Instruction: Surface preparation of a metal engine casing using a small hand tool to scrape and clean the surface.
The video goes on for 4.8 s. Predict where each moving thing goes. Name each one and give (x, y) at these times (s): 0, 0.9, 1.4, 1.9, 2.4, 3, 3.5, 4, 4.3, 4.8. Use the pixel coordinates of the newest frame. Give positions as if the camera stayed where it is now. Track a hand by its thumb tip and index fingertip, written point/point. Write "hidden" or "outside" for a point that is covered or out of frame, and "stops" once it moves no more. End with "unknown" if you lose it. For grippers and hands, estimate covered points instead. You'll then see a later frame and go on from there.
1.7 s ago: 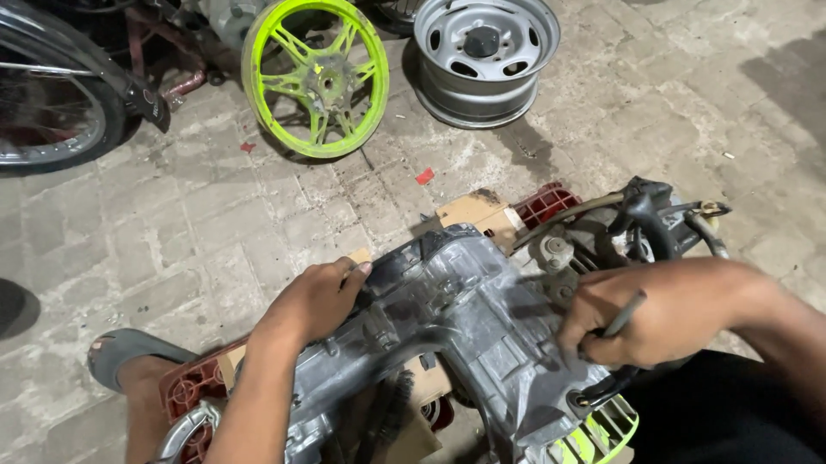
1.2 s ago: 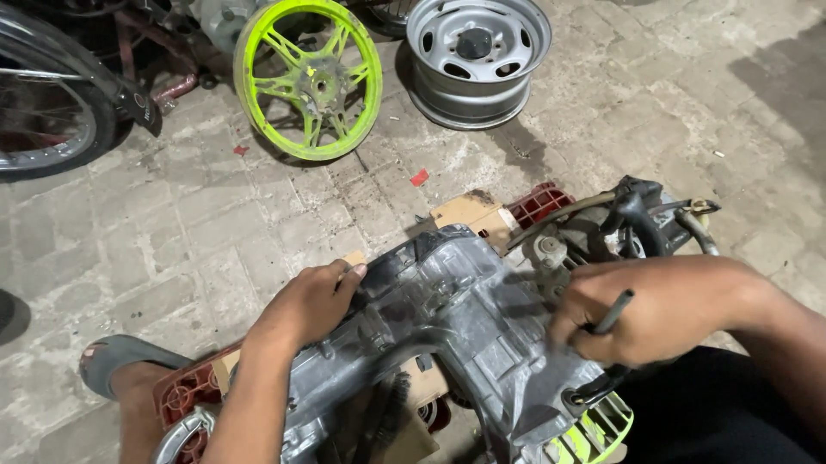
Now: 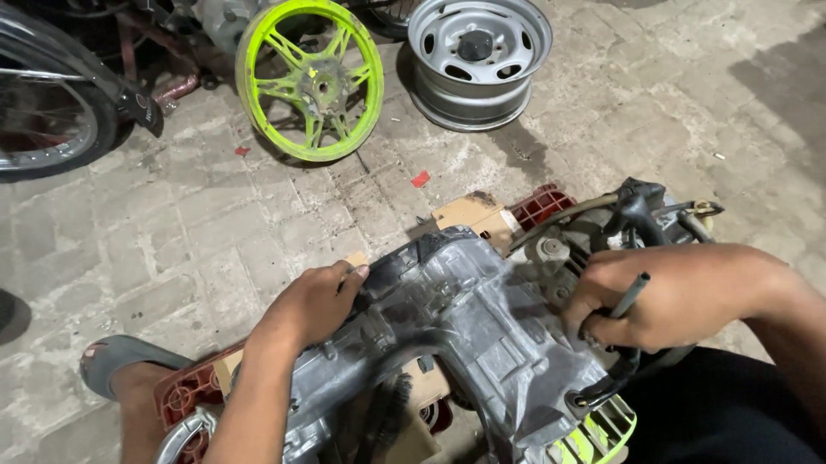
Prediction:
thin grey tube-like hand tool: (629, 296) (636, 310) (629, 304) (596, 321) (596, 353) (608, 302) (596, 298) (627, 311) (595, 312) (632, 295)
right hand: (598, 338)/(579, 347) (599, 351)/(617, 370) (586, 337)/(591, 349) (565, 324)/(569, 346) (572, 352)/(552, 355) (574, 331)/(566, 352) (568, 324)/(561, 330) (586, 362)/(616, 371) (572, 334)/(595, 354) (589, 343)/(595, 370)

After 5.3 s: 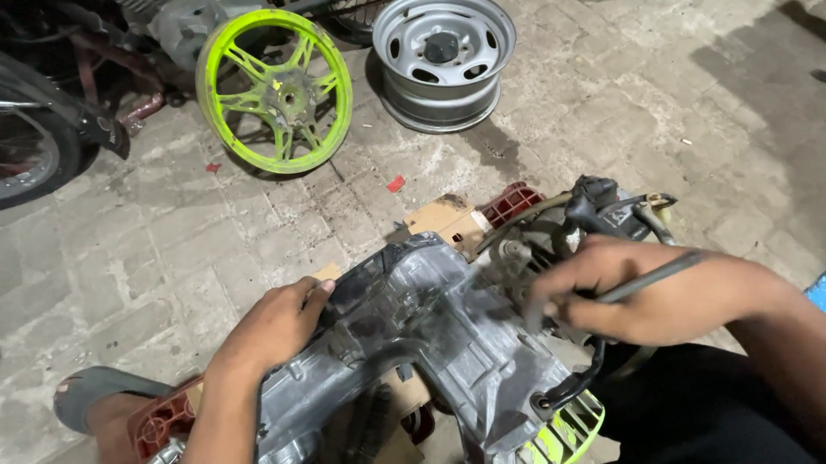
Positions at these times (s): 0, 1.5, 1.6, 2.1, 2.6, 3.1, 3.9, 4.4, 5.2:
thin grey tube-like hand tool: (645, 278) (542, 308) (543, 283) (528, 281) (531, 297) (529, 277) (515, 262) (495, 283) (487, 282)
right hand: (567, 323)/(559, 350) (530, 331)/(529, 333) (531, 322)/(528, 324) (532, 310)/(533, 316) (530, 327)/(536, 337) (515, 319)/(521, 334) (498, 313)/(512, 322) (504, 340)/(534, 334) (488, 318)/(517, 315)

